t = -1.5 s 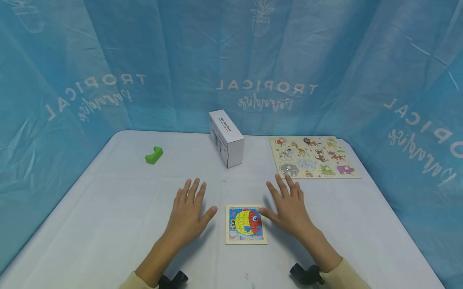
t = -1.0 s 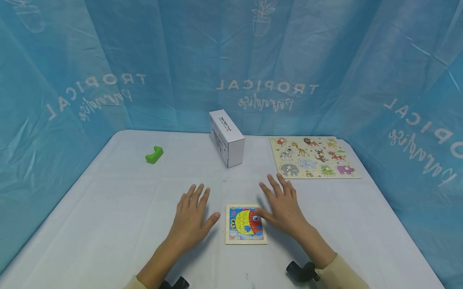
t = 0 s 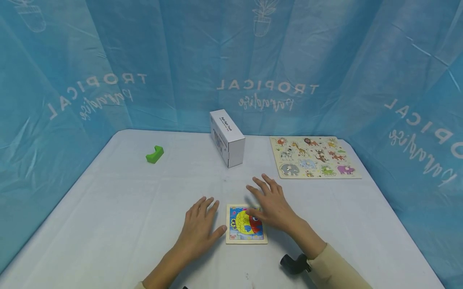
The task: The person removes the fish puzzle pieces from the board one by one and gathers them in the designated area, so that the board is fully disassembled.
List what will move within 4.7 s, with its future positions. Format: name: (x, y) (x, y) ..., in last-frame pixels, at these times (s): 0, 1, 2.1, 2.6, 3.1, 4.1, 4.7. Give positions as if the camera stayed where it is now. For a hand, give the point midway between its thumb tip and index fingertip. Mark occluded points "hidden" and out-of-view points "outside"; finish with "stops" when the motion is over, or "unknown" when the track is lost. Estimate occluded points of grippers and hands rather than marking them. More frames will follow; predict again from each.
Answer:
left hand: (218, 214) (225, 224) (229, 228) stops
right hand: (242, 199) (235, 205) (233, 209) (232, 211) stops

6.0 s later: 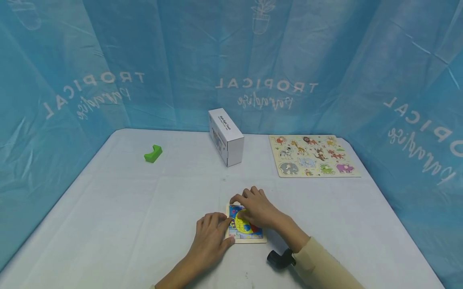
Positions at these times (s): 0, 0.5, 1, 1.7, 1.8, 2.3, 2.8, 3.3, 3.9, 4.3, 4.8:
blue and pink corner puzzle piece: (234, 211) (234, 212) (234, 212) (234, 211) (234, 211) (235, 211) (251, 205) (271, 203) (276, 200) stops
right hand: (230, 208) (232, 210) (231, 210) (230, 210) (231, 211) (232, 210) (249, 205) (268, 202) (273, 199) (272, 199) (252, 207)

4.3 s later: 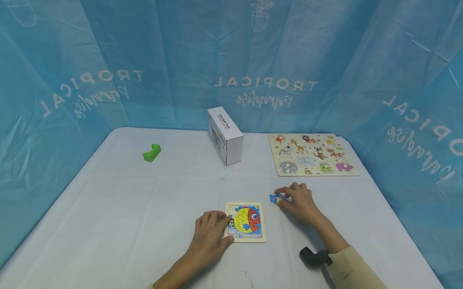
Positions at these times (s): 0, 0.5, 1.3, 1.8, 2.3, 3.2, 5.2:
left hand: (228, 226) (235, 226) stops
right hand: (271, 198) (252, 205) (238, 211) (237, 212) (238, 211) (238, 207) (241, 209)

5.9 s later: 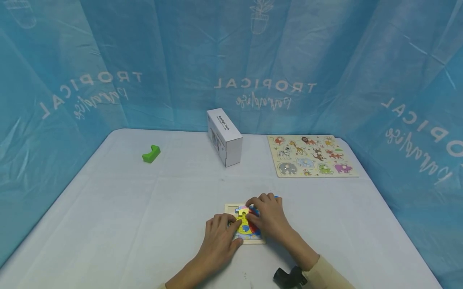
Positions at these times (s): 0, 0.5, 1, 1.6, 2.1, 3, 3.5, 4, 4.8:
yellow, red and blue edge puzzle piece: (244, 211) (261, 202) (283, 200) (288, 200) stops
right hand: (241, 210) (258, 202) (280, 200) (285, 199) (284, 199) (268, 207) (250, 212) (247, 213) (248, 215)

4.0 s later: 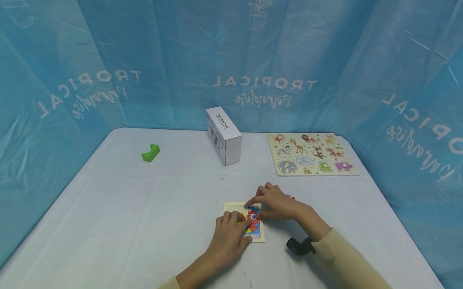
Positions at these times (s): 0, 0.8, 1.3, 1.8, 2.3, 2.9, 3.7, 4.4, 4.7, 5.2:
blue and red fish-eye puzzle piece: (255, 212) (255, 211) (256, 209) (255, 209) (255, 209) (255, 208) (276, 203) (301, 199) stops
right hand: (247, 212) (247, 213) (248, 211) (252, 209) (254, 209) (253, 208) (273, 201) (298, 198) stops

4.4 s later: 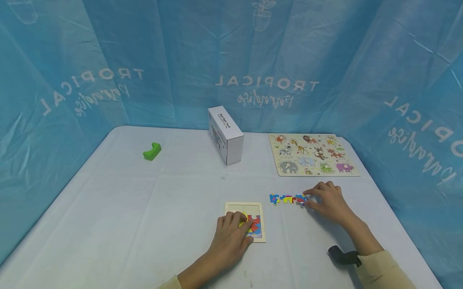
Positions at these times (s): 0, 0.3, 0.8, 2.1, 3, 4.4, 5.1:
left hand: (248, 228) (248, 228) (247, 227) (231, 223) (224, 219) unknown
right hand: (299, 199) (299, 199) (298, 198) (260, 210) (231, 219) stops

